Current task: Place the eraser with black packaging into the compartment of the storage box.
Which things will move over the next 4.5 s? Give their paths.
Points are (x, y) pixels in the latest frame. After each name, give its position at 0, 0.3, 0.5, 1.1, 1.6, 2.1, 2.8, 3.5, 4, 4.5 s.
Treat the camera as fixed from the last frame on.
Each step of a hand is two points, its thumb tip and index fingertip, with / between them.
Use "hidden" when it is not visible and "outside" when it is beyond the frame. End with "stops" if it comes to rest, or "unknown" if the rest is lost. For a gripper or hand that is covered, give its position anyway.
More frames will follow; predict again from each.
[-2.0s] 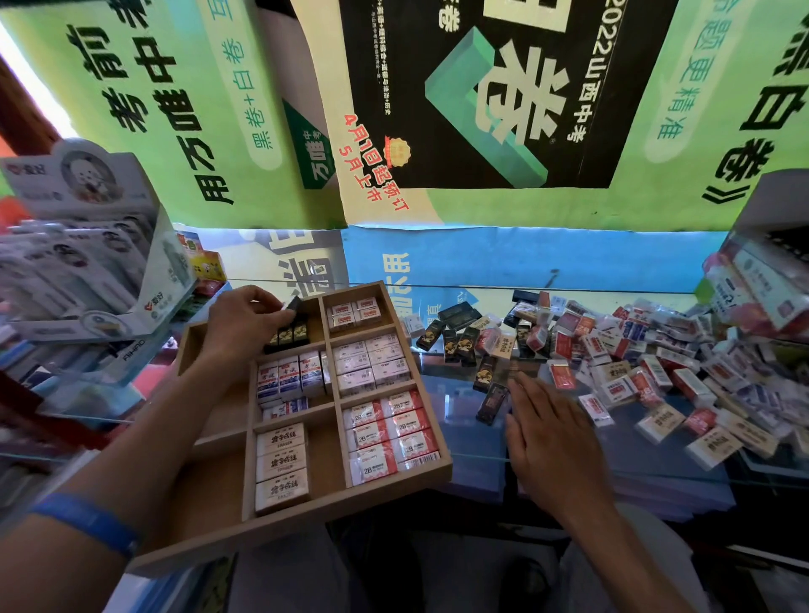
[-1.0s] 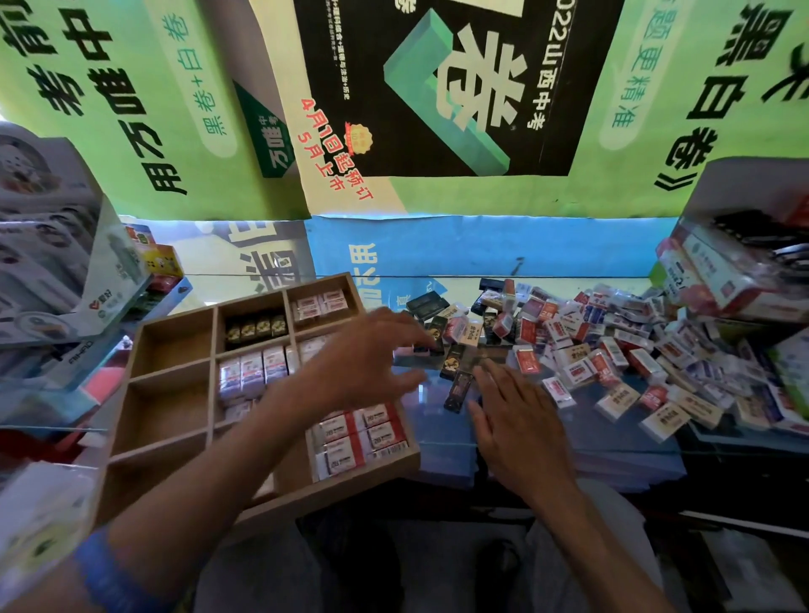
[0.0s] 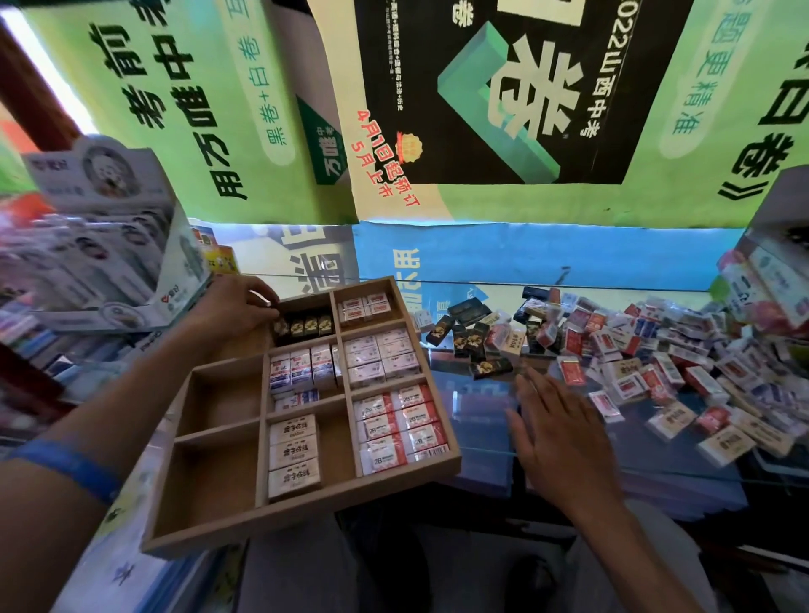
bunch of black and gold erasers: (478, 351) (478, 351) (478, 351) (485, 355) (492, 358) (497, 375) (471, 353) (299, 321) (307, 320) (298, 322)
left hand: (278, 315)/(277, 300) (290, 323)/(292, 312) (299, 336)/(294, 317) (469, 363)/(485, 330) (482, 374)/(499, 348) (487, 397)/(508, 364) (481, 377)/(481, 351) (304, 335)/(307, 322) (308, 328)/(308, 319) (482, 354)/(465, 344)

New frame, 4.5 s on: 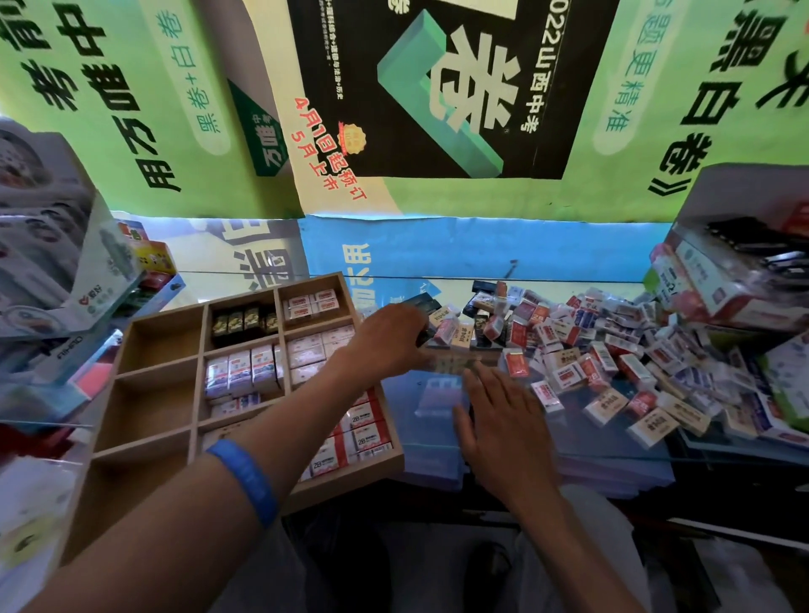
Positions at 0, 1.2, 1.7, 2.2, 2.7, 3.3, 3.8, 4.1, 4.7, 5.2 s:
bunch of black and gold erasers: hidden (411, 343) (413, 353) (422, 354) (280, 290) (257, 313) (225, 321) (230, 321) (239, 319) (239, 319)
left hand: (430, 349)/(415, 340) (405, 341)/(414, 330) (399, 376)/(429, 344) (426, 379)/(437, 343) (295, 306)/(288, 284) (270, 328)/(272, 308) (230, 338)/(230, 318) (269, 308)/(272, 294) (409, 314)/(411, 305) (437, 316)/(427, 310)

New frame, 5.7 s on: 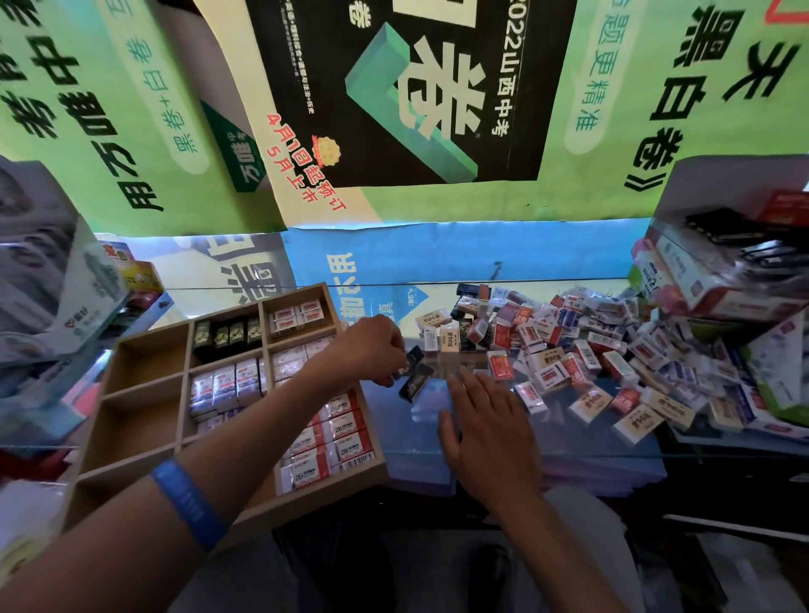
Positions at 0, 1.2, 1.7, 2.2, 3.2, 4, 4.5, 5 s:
bunch of black and gold erasers: (412, 368) (408, 370) (411, 373) (428, 382) (232, 325) (225, 326) (235, 324) (225, 326)
left hand: (394, 355)/(398, 359) (391, 357)/(398, 349) (407, 399)/(424, 349) (440, 407)/(429, 368) (243, 347)/(240, 317) (243, 349)/(235, 319) (246, 350)/(240, 309) (381, 329)/(391, 301)

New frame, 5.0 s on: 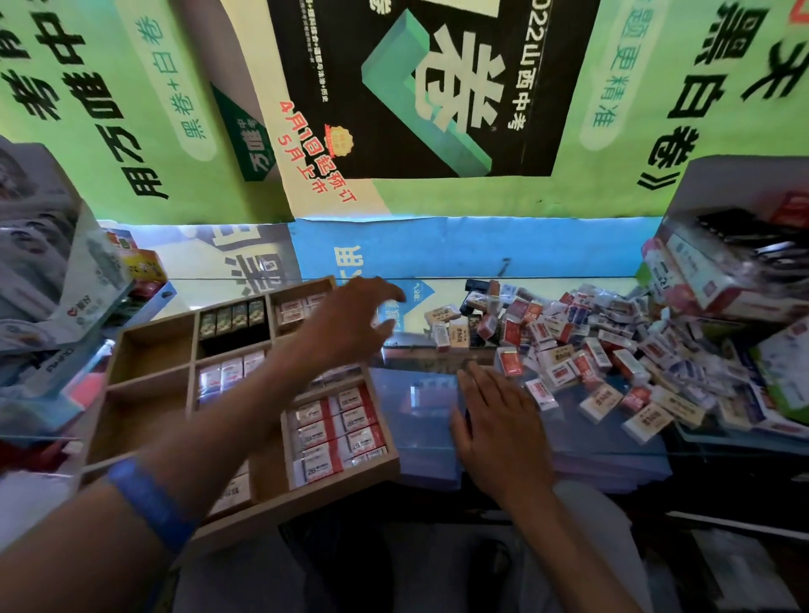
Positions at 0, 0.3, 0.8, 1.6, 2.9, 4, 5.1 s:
beige eraser: (459, 332) (454, 333) (446, 334) (277, 387) (308, 407) (199, 448) (257, 423)
beige eraser: (441, 315) (441, 316) (442, 318) (272, 383) (203, 402) (262, 447) (262, 447)
left hand: (393, 323)/(403, 295) (464, 357)/(465, 334) (465, 350)/(441, 314) (290, 390)/(287, 374) (217, 409)/(224, 389) (170, 468)/(177, 407) (250, 457)/(265, 417)
right hand: (457, 408)/(467, 378) (460, 410)/(467, 374) (458, 405)/(469, 373) (280, 396)/(274, 391) (306, 412)/(301, 390) (201, 443)/(195, 427) (340, 360)/(339, 347)

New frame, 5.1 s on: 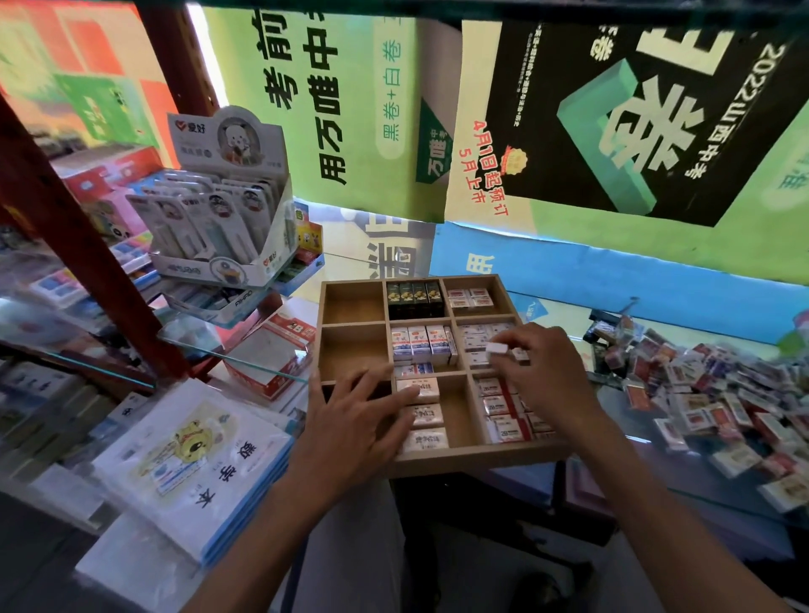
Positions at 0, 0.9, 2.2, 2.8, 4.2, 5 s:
small white eraser: hidden hidden (552, 329) (526, 326) (487, 340) (480, 353)
left hand: (412, 415)/(417, 386) (418, 413)/(393, 374) (416, 409)/(395, 376) (407, 410)/(385, 375) stops
right hand: (491, 353)/(493, 341) (507, 329)/(504, 332) (559, 327)/(561, 322) (527, 330)/(525, 321) (494, 339)/(492, 330) (483, 352)/(468, 357)

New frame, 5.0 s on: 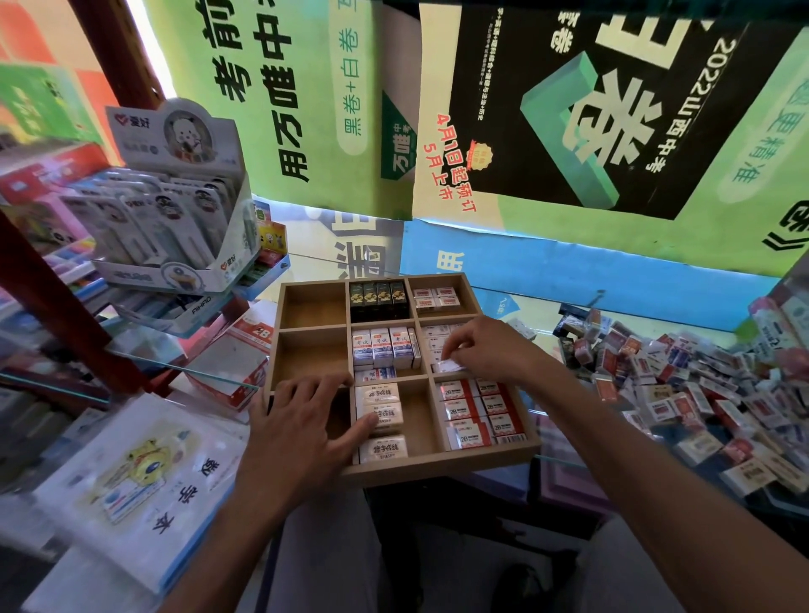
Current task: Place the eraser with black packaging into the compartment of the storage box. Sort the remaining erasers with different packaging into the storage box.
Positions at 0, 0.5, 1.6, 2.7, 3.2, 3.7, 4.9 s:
small white eraser: (451, 353) (459, 349) (475, 354) stops
red and white eraser: (521, 329) hidden (538, 329) hidden (558, 387) (570, 366) (144, 493)
left hand: (374, 418)/(351, 382) (372, 419)/(350, 382) (376, 420)/(351, 382) (374, 419)/(351, 381) (367, 413)/(350, 383) (364, 412)/(350, 386) (268, 414)/(295, 396)
right hand: (453, 352)/(438, 358) (464, 356)/(450, 359) (517, 323)/(524, 325) (498, 362)/(478, 363) (549, 396)/(522, 371) (535, 359)/(527, 350) (277, 423)/(272, 421)

